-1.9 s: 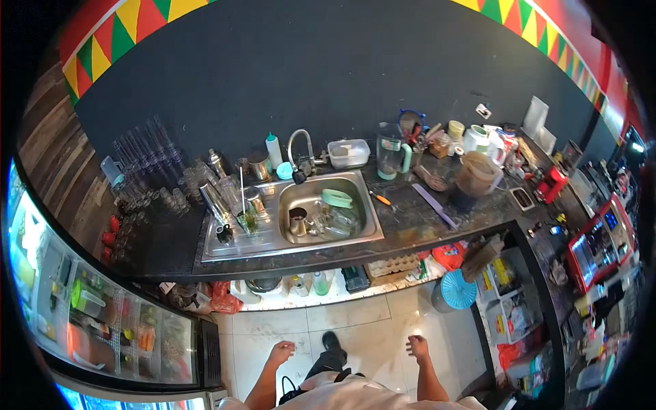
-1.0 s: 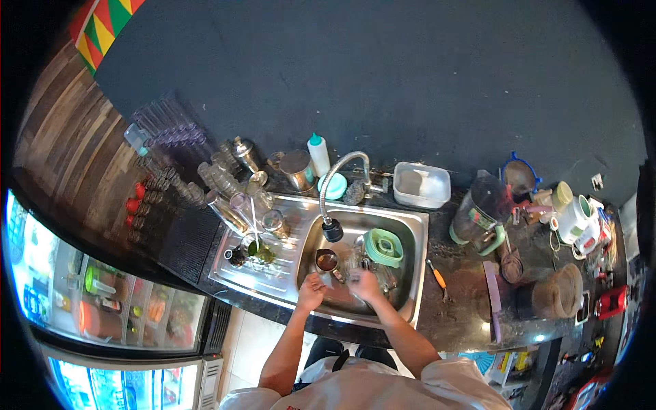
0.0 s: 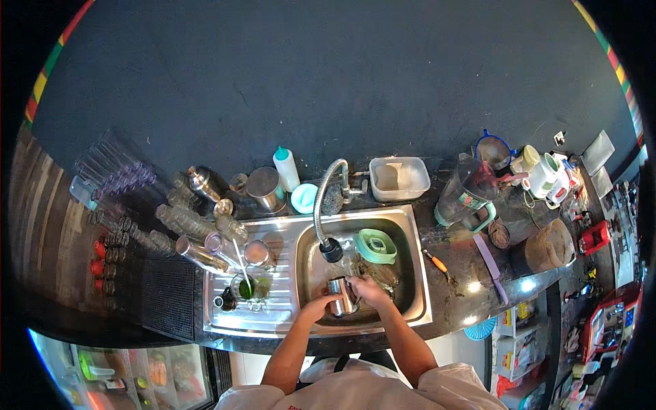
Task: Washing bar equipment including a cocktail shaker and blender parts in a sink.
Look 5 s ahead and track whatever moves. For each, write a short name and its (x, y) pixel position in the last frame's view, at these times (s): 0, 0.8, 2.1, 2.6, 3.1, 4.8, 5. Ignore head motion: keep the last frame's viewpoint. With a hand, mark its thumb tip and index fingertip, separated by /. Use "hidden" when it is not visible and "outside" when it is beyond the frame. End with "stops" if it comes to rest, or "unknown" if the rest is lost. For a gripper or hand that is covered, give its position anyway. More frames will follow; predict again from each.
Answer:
stainless steel pitcher: (341, 296) (338, 282) (346, 274) (342, 277) (334, 294) stops
left hand: (343, 298)/(342, 292) (320, 269)/(335, 268) (333, 262)/(336, 264) (317, 268)/(322, 268) (311, 278)/(312, 283) (308, 298)/(307, 308) (309, 296)/(307, 306)
right hand: (349, 278)/(349, 285) (361, 200)/(359, 190) (350, 246)/(349, 249) (345, 290)/(346, 261) (359, 203)/(355, 200) (387, 177)/(391, 162) (389, 171)/(388, 163)

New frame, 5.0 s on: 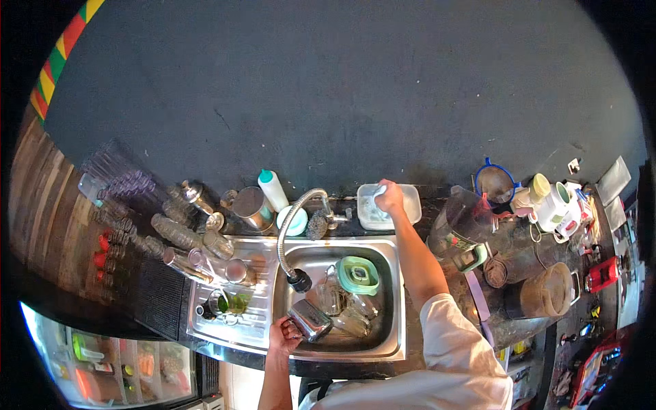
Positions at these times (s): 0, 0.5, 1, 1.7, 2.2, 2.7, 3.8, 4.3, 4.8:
stainless steel pitcher: (310, 320) (319, 320) (329, 314) (333, 314) (335, 284) (341, 291) (337, 320) (334, 319) (343, 308)
grey dishwashing sponge cloth: (379, 197) (386, 198) (334, 336) (353, 329) (360, 314) (369, 291) (342, 324) (351, 325) (360, 320)
left hand: (286, 318)/(282, 327) (293, 315)/(290, 327) (317, 308)/(315, 320) (321, 310)/(322, 322) (314, 293)/(322, 290) (326, 292)/(333, 295) (332, 308)/(342, 307) (332, 309)/(341, 306) (340, 310)/(345, 301)
right hand: (380, 197)/(380, 189) (389, 191)/(390, 180) (344, 318)/(355, 302) (356, 315)/(363, 301) (362, 293)/(362, 282) (364, 282)/(369, 271) (358, 311)/(357, 301) (356, 314)/(367, 301) (363, 302)/(367, 296)

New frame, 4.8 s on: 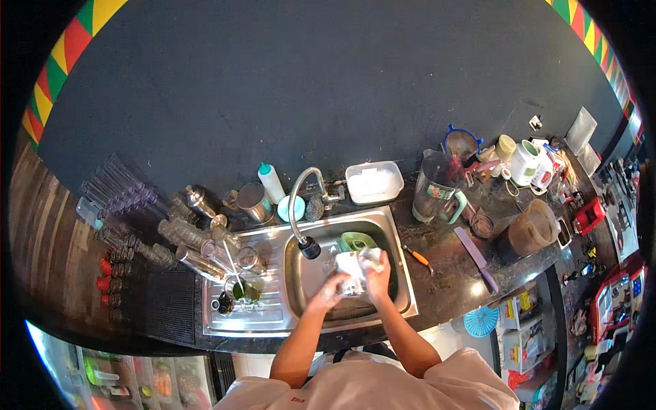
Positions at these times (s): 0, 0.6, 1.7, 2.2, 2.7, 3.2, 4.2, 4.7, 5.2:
stainless steel pitcher: (351, 274) (359, 280) (350, 273) (353, 277) (347, 270) (348, 270) (341, 292) (334, 290) (354, 283)
grey dishwashing sponge cloth: (370, 258) (382, 238) (377, 271) (380, 249) (370, 258) (381, 257) (354, 288) (346, 286) (365, 280)
left hand: (348, 275)/(351, 267) (358, 272)/(361, 270) (346, 260)/(351, 257) (357, 270)/(353, 260) (333, 259)/(339, 255) (332, 258)/(345, 254) (339, 270)/(347, 272) (331, 270)/(340, 273) (349, 261)/(357, 264)
right hand: (367, 261)/(370, 257) (381, 241)/(375, 231) (367, 274)/(375, 265) (370, 251)/(372, 245) (373, 262)/(366, 256) (377, 262)/(376, 256) (352, 299)/(349, 294) (360, 301)/(353, 295) (377, 290)/(368, 288)

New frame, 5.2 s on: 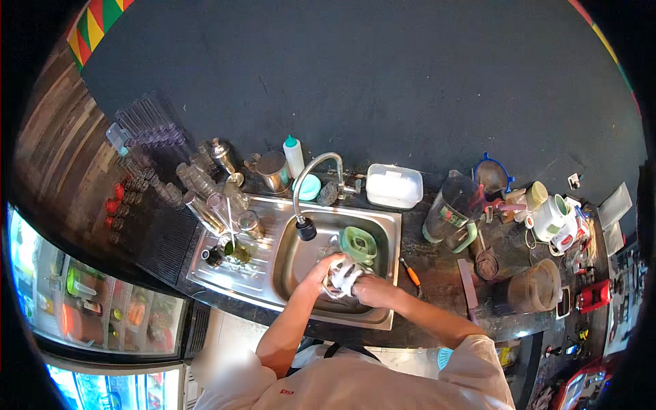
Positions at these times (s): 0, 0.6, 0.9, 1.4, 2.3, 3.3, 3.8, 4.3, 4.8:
stainless steel pitcher: (340, 278) (354, 272) (347, 270) (328, 278) (337, 269) (346, 276) (337, 269) (315, 262) (309, 270)
grey dishwashing sponge cloth: (353, 279) (375, 278) (359, 279) (320, 283) (332, 280) (359, 288) (338, 286) (321, 278) (375, 175)
left hand: (343, 255)/(350, 261) (360, 250)/(361, 250) (355, 250)/(355, 251) (328, 259)/(335, 261) (329, 258)/(341, 256) (349, 262)/(355, 261) (328, 258)/(336, 254) (310, 246)/(326, 248) (297, 253)/(315, 255)
right hand: (359, 293)/(352, 287) (351, 283)/(343, 273) (340, 279)/(334, 269) (332, 272)/(330, 266) (341, 281)/(339, 266) (349, 288)/(343, 276) (336, 272)/(336, 257) (362, 278)/(357, 267) (386, 197)/(386, 184)

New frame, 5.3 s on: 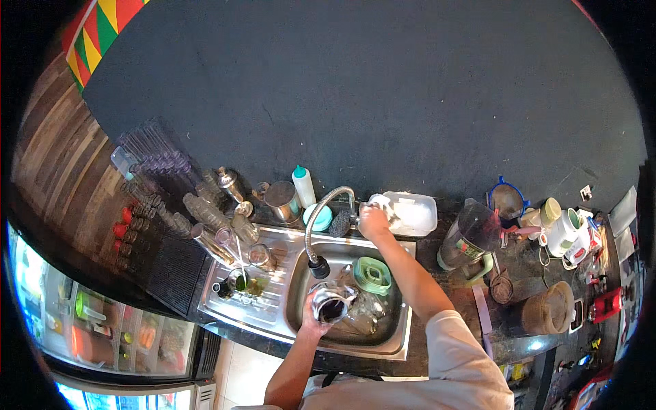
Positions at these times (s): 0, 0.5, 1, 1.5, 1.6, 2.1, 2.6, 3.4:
stainless steel pitcher: (330, 305) (323, 296) (330, 295) (336, 289) (335, 291) (330, 290) (319, 286) (334, 287)
left hand: (313, 291)/(333, 290) (307, 278)/(326, 278) (313, 280)/(331, 280) (340, 285)/(340, 282) (344, 290)/(336, 280) (314, 277)/(310, 271) (306, 267)/(319, 273) (343, 265)/(346, 270)
right hand: (365, 221)/(365, 213) (373, 237)/(375, 223) (387, 213)/(400, 195) (382, 217)/(390, 210) (368, 241)/(370, 239) (331, 273)/(334, 277) (322, 283)/(322, 285) (359, 278)/(356, 286)

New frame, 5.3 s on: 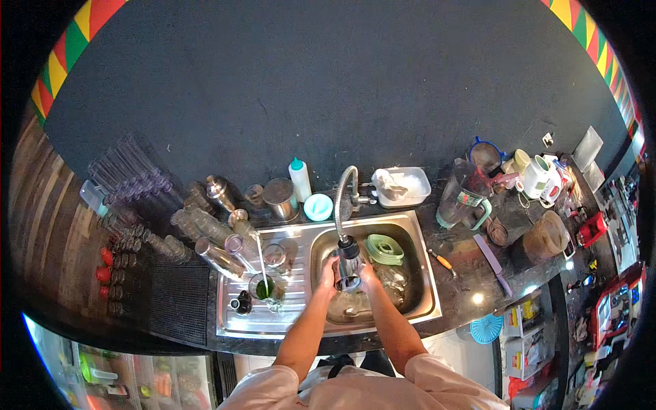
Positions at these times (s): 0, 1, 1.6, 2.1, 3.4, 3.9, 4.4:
left hand: (337, 255)/(343, 258) (325, 264)/(336, 271) (317, 270)/(321, 269) (323, 273)/(327, 267) (348, 291)/(342, 265) (356, 276)/(356, 269) (343, 260)/(354, 266)
right hand: (356, 256)/(349, 253) (353, 267)/(350, 257) (348, 291)/(355, 262) (353, 290)/(364, 263) (371, 254)/(376, 264) (371, 251)/(375, 259) (354, 253)/(349, 257)

